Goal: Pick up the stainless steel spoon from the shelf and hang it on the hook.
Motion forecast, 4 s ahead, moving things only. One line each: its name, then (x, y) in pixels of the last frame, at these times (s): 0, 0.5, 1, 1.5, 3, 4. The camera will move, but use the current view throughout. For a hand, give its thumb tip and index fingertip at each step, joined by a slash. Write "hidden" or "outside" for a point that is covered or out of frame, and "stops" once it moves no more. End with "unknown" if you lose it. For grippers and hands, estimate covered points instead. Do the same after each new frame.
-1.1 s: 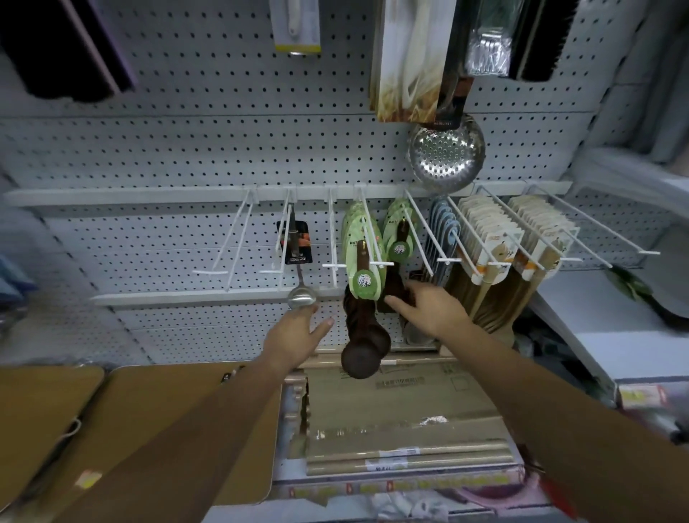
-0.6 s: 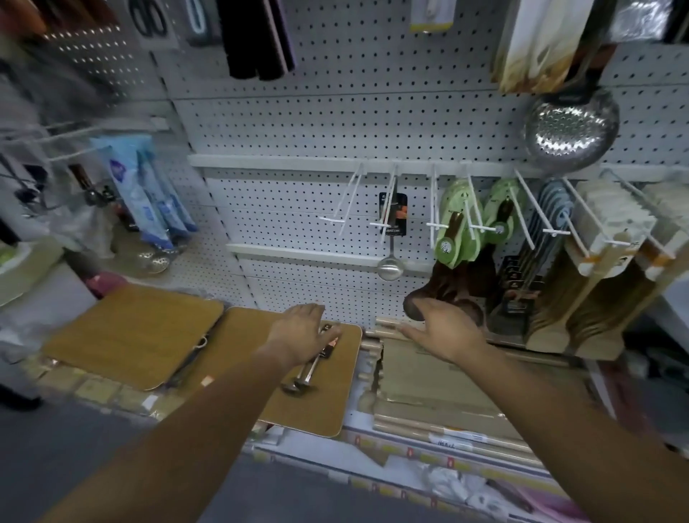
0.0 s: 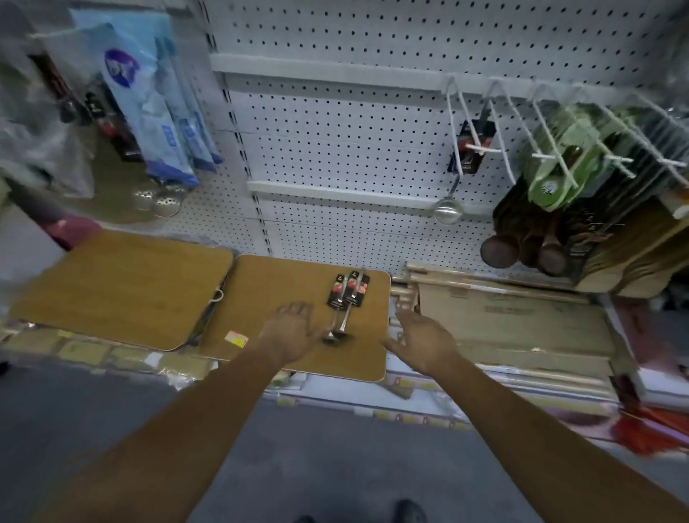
stainless steel ladle with black card: (349, 306) (349, 306) (349, 306) (350, 301) (397, 299) (491, 280)
stainless steel ladle with black card: (336, 306) (336, 306) (336, 306) (336, 303) (340, 291) (383, 291)
left hand: (329, 325)/(311, 301) (318, 317)/(301, 305) (326, 317)/(317, 304) (342, 299)/(332, 301) (344, 293)/(340, 287) (382, 294)/(381, 284)
right hand: (380, 337)/(395, 319) (348, 322)/(364, 311) (346, 323)/(361, 314) (346, 295)/(352, 303) (398, 304)/(398, 302) (494, 279)/(493, 278)

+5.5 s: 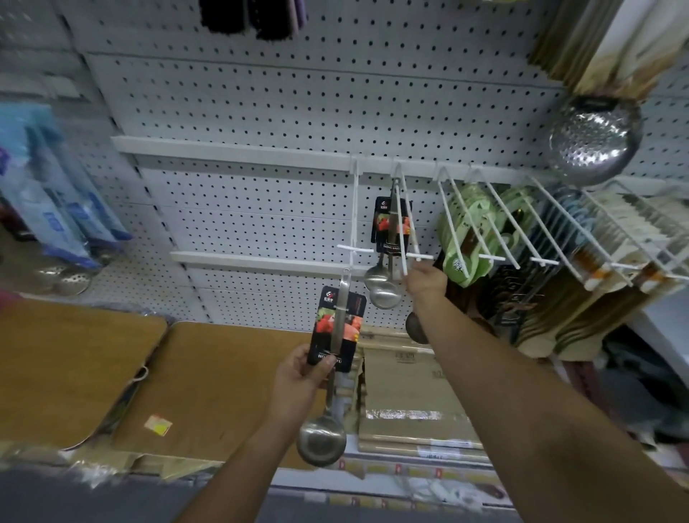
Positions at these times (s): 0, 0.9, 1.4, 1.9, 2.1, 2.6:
stainless steel ladle with black card: (333, 367) (389, 390) (384, 370) (384, 319) (383, 293) (384, 261)
left hand: (331, 362)/(332, 355) (390, 382)/(384, 373) (388, 363)/(381, 355) (387, 313)/(383, 308) (384, 289)/(381, 285) (383, 274)/(379, 266)
right hand: (401, 274)/(402, 266) (400, 318)/(401, 319) (401, 299)/(401, 298) (406, 268)/(404, 267) (404, 246)/(399, 246) (392, 218)/(392, 225)

